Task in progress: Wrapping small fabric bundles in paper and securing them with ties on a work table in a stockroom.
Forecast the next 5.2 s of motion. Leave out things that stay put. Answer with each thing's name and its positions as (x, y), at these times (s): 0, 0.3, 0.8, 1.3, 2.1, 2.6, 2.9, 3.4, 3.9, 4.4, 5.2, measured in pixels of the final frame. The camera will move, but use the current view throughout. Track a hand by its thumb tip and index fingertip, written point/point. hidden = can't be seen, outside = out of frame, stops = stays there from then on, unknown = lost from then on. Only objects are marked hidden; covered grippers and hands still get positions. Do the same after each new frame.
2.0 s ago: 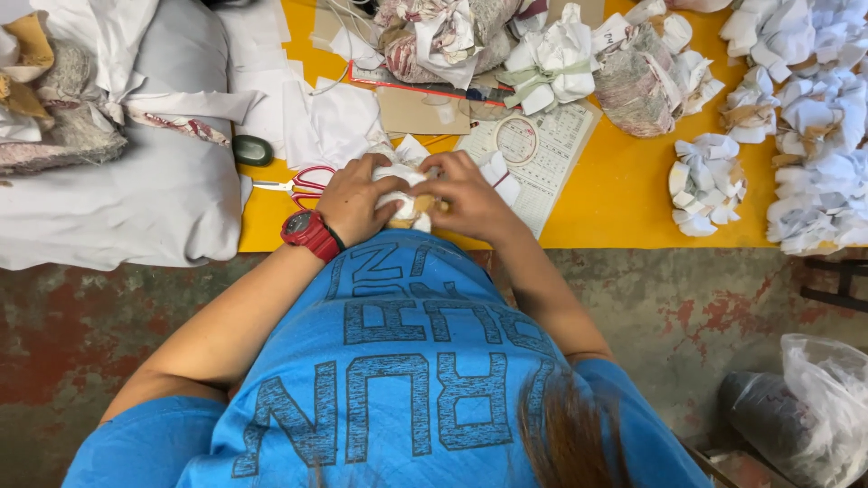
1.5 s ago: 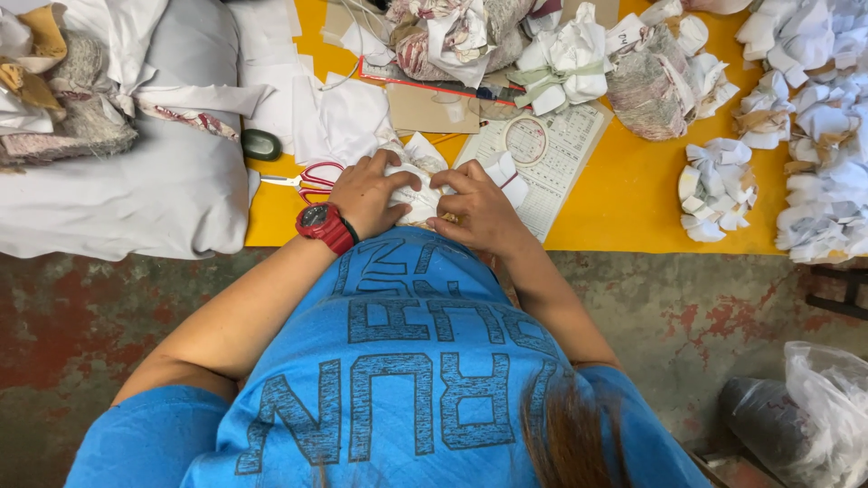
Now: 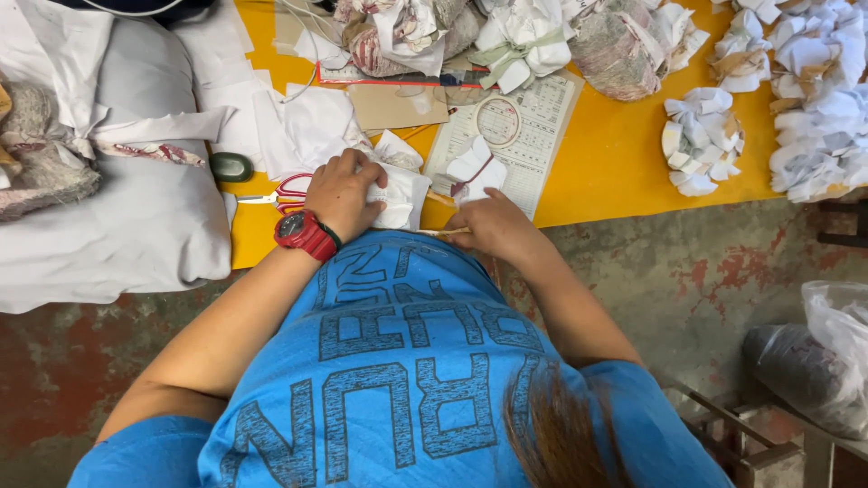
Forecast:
stack of white fabric pieces: (399, 198) (402, 200) (400, 199) (372, 192) (368, 187) (392, 190) (392, 189) (393, 189) (357, 169) stops
tan fabric strip: (439, 199) (433, 166) hidden hidden (531, 148) (574, 130) (596, 107) (589, 147) stops
white fabric bundle with maroon tie: (476, 172) (476, 172) (476, 172) (476, 172) (476, 172) (476, 172) (476, 172) (476, 176) (504, 157) (454, 164) (450, 171)
left hand: (380, 206)/(380, 185) (388, 208)/(405, 167) (388, 212)/(398, 171) (374, 194)/(367, 159) (376, 186)/(363, 156) (401, 196)/(398, 153) (401, 187)/(393, 135) (391, 167)/(388, 133) (420, 166)/(407, 116) (457, 191)/(414, 108) (453, 195)/(411, 122)
right hand: (450, 241)/(450, 232) (434, 240)/(433, 224) (400, 219)/(429, 162) (413, 190)/(428, 135) (553, 147)/(558, 139) (583, 133)/(571, 134) (612, 114)/(600, 114) (483, 188)/(512, 139) (522, 163)/(528, 131) (465, 183)/(494, 142) (502, 156)/(505, 164)

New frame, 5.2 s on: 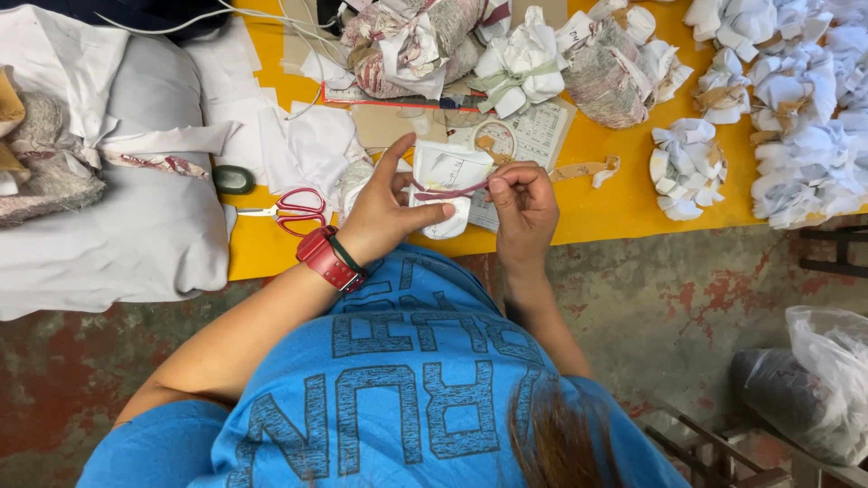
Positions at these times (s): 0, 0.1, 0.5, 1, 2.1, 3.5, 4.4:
white fabric bundle with maroon tie: (446, 188) (448, 193) (451, 205) (453, 201) (467, 204) (383, 201) (389, 203)
left hand: (449, 212)/(410, 142) (452, 217)/(420, 148) (453, 240)/(437, 155) (446, 242)/(430, 159) (447, 223)/(438, 152) (386, 217)/(363, 168) (392, 214)/(355, 171)
right hand: (497, 176)/(500, 183) (491, 178)/(499, 181) (456, 187)/(476, 157) (452, 206)/(477, 158) (510, 203)/(508, 163) (403, 195)/(415, 176) (405, 202)/(430, 182)

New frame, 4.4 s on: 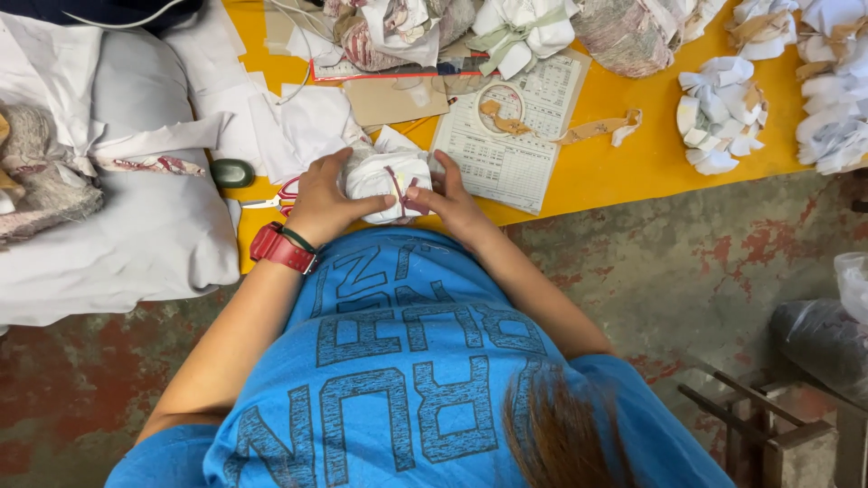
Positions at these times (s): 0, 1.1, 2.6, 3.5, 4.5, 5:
stack of white fabric pieces: hidden (409, 142) (404, 167) hidden hidden hidden
tan fabric strip: (595, 129) (595, 129) (574, 128) (502, 139) (512, 199) (483, 214)
white fabric bundle with maroon tie: (391, 186) (395, 195) (369, 187) (394, 187) (393, 181) (380, 182)
pale beige fabric strip: hidden hidden hidden hidden (482, 134) (509, 172)
left hand: (392, 200)/(351, 155) (405, 236)/(364, 143) (359, 198)/(349, 123) (392, 189)/(377, 141) (382, 181)/(376, 142) (366, 180)/(373, 141)
right hand: (405, 186)/(432, 159) (412, 231)/(449, 120) (549, 140)/(549, 137) (503, 134)/(504, 129) (524, 162)/(526, 153) (535, 170)/(534, 158)

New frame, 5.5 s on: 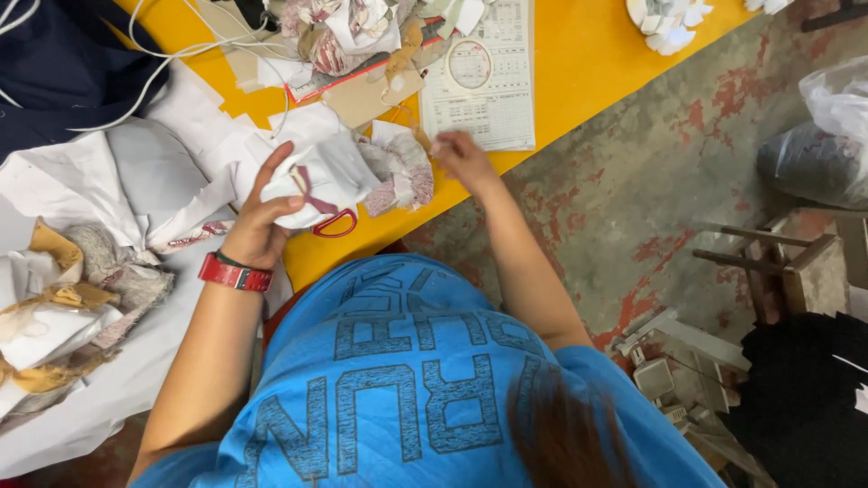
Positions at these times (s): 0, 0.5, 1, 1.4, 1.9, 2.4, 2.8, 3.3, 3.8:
stack of white fabric pieces: (342, 163) (292, 145) (280, 153) (301, 148) (286, 171) (349, 163) (473, 89) hidden hidden
white fabric bundle with maroon tie: (306, 187) (255, 173) (246, 184) (259, 183) (245, 204) (315, 202) (444, 113) (462, 101) (464, 104)
gray and pink speckled fabric bundle: (399, 174) (399, 174) (399, 174) (377, 182) (405, 164) (434, 125) (433, 86) stops
pale beige fabric strip: (438, 146) (454, 142) (448, 130) (496, 170) (496, 170) (496, 170) (496, 170) (493, 155) (504, 143)
left hand: (302, 200)/(287, 147) (247, 183)/(232, 132) (241, 194)/(226, 146) (250, 195)/(238, 146) (236, 213)/(223, 164) (315, 210)/(290, 165) (443, 121)/(411, 97) (462, 100)/(424, 93) (464, 106)/(421, 99)
right hand: (435, 148)/(437, 135) (468, 151)/(475, 139) (462, 169)/(478, 157) (381, 198)/(410, 157) (428, 164)/(444, 128) (447, 118)/(447, 91) (479, 98)/(479, 98) (498, 171)/(504, 164) (503, 149)/(490, 139)

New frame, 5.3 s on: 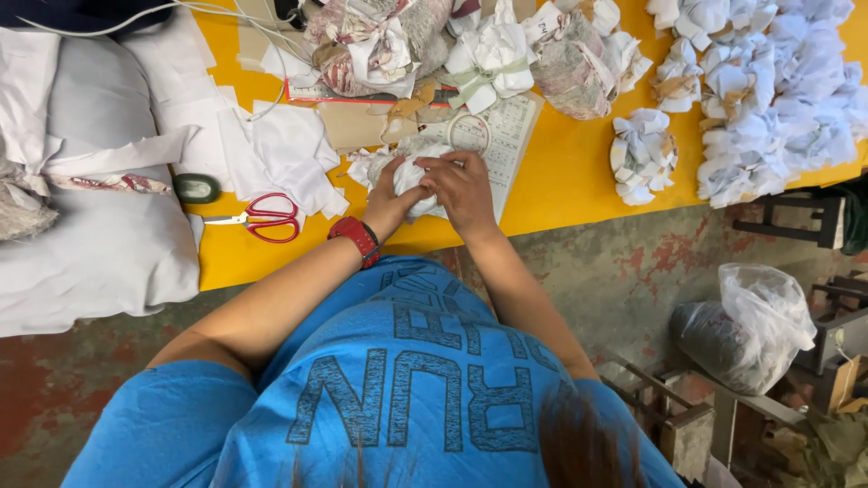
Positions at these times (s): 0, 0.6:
left hand: (433, 181)/(401, 158) (395, 124)/(384, 116)

